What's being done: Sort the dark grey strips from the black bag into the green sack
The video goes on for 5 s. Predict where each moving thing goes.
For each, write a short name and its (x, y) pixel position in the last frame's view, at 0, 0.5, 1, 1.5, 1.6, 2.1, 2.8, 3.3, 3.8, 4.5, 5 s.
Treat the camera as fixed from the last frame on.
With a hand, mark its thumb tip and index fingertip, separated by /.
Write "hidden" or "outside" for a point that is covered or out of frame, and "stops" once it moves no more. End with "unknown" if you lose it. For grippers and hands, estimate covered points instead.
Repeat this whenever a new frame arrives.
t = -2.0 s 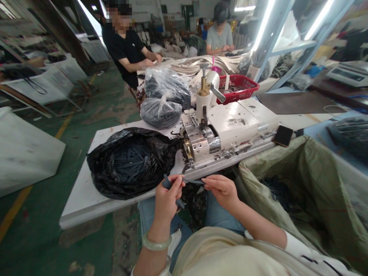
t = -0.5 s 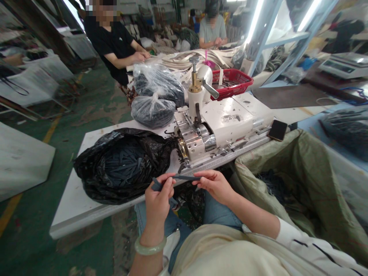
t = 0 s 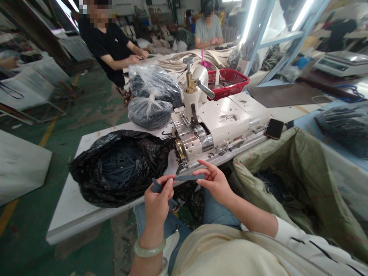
dark grey strip: (189, 177) (194, 157) (198, 139) hidden hidden hidden hidden hidden hidden hidden hidden
dark grey strip: hidden hidden hidden hidden hidden (171, 188) (190, 180) (193, 177) (195, 157) (222, 138) hidden
dark grey strip: (162, 192) (162, 185) (159, 186) (171, 188) (176, 186) (171, 196) (180, 202) (177, 198) (179, 200) (174, 200) (175, 193)
left hand: (172, 180)/(173, 176) (174, 178)/(174, 173) (170, 178)/(172, 177) (156, 171)/(171, 168) (163, 169)/(175, 166) (161, 176)/(163, 180) (190, 184)/(194, 191) (190, 185)/(190, 184) (191, 184)/(194, 184) (176, 178)/(185, 179) (156, 173)/(178, 169)
right hand: (197, 182)/(199, 160) (194, 158)/(198, 168) (199, 133)/(200, 142) (267, 166)/(278, 162) (243, 171)/(243, 169) (179, 190)/(182, 197) (193, 170)/(191, 172) (194, 173)/(190, 171) (196, 158)/(196, 165) (222, 135)/(222, 143) unknown

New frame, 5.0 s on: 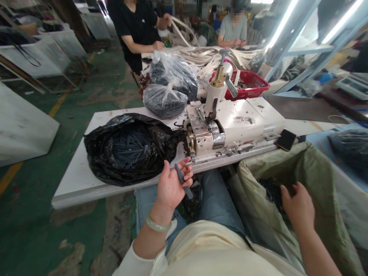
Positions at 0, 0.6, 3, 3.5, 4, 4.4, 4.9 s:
bunch of dark grey strips: hidden hidden hidden (141, 134) (116, 120) (123, 129) (126, 135)
left hand: (168, 159)/(190, 160) (178, 171)/(184, 170) (123, 158)/(132, 148) (139, 141)/(142, 136) (125, 116)/(122, 115) (132, 126)/(127, 126) (134, 135)/(130, 133)

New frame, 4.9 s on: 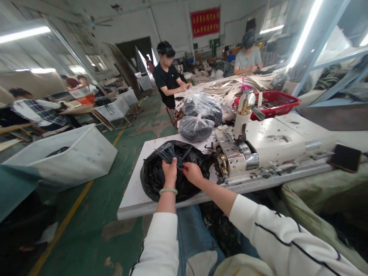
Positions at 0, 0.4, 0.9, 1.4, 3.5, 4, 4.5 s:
bunch of dark grey strips: (171, 157) (173, 155) (161, 151) (170, 165) hidden (189, 174) (190, 180)
dark grey strip: hidden (183, 162) (191, 161) (216, 175) (285, 183) hidden hidden
left hand: (176, 157)/(173, 156) (181, 159)/(178, 157) (171, 151)/(166, 150) (178, 166)/(175, 166) unknown
right hand: (183, 170)/(181, 170) (181, 165)/(180, 166) (190, 167)/(189, 165) (218, 172)/(210, 174) (291, 190)/(282, 181) (326, 205)/(332, 195) (200, 171)/(203, 179)

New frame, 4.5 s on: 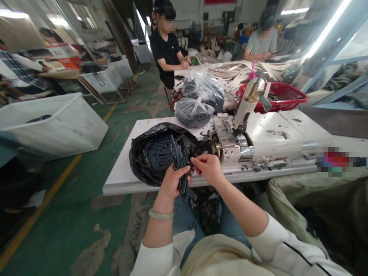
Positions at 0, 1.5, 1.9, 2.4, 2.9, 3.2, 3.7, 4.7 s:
bunch of dark grey strips: (180, 166) (175, 160) (177, 155) (174, 156) (168, 160) (167, 161) (174, 160) (184, 165)
dark grey strip: hidden (194, 166) (193, 164) (207, 167) (240, 146) (244, 148) hidden hidden
left hand: (191, 166)/(189, 164) (186, 160)/(182, 159) (188, 156)/(184, 154) (183, 154)/(180, 152) (179, 159)/(176, 156) (177, 160)/(174, 157) (184, 159)/(182, 156) (192, 166)/(191, 165)
right hand: (191, 158)/(193, 166) (199, 171)/(193, 165) (195, 168)/(191, 164) (206, 164)/(203, 171) (240, 145)/(238, 152) (246, 143)/(244, 150) (329, 189)/(351, 185) (192, 157)/(194, 163)

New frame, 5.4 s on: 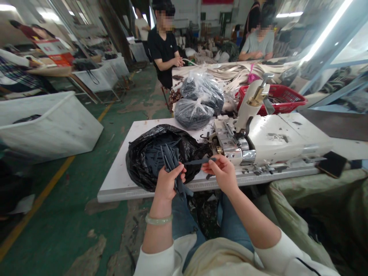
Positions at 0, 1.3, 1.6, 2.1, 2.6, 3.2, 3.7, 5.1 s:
dark grey strip: (197, 162) (195, 177) (194, 172) (200, 182) (205, 182) (243, 150) (306, 176) hidden
left hand: (185, 166)/(181, 164) (189, 167)/(183, 163) (190, 166)/(185, 163) (191, 166)/(185, 164) (194, 167)/(187, 164) (188, 164)/(182, 162) stops
right hand: (210, 161)/(210, 161) (196, 173)/(189, 180) (196, 176)/(195, 179) (200, 176)/(191, 178) (205, 179)/(203, 183) (243, 148)/(241, 156) (308, 181)/(299, 189) (215, 150)/(207, 155)

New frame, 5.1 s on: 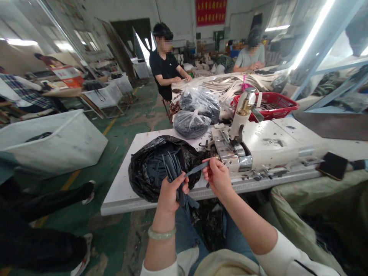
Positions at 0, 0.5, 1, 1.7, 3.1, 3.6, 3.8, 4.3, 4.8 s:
bunch of dark grey strips: (175, 176) (172, 177) (175, 179) (174, 172) (174, 170) (172, 167) (172, 161) (171, 168) (168, 167)
dark grey strip: (197, 169) (194, 180) (196, 177) (237, 160) (249, 154) hidden hidden hidden hidden
left hand: (187, 174)/(185, 175) (184, 175)/(183, 176) (184, 176)/(185, 174) (185, 168)/(181, 172) (185, 168)/(180, 170) (181, 160)/(177, 164) (181, 155)/(179, 160) (180, 163)/(178, 168) (176, 163)/(176, 166)
right hand: (211, 158)/(204, 163) (204, 182)/(203, 178) (204, 182)/(201, 176) (238, 160)/(238, 168) (252, 155)/(249, 163) unknown

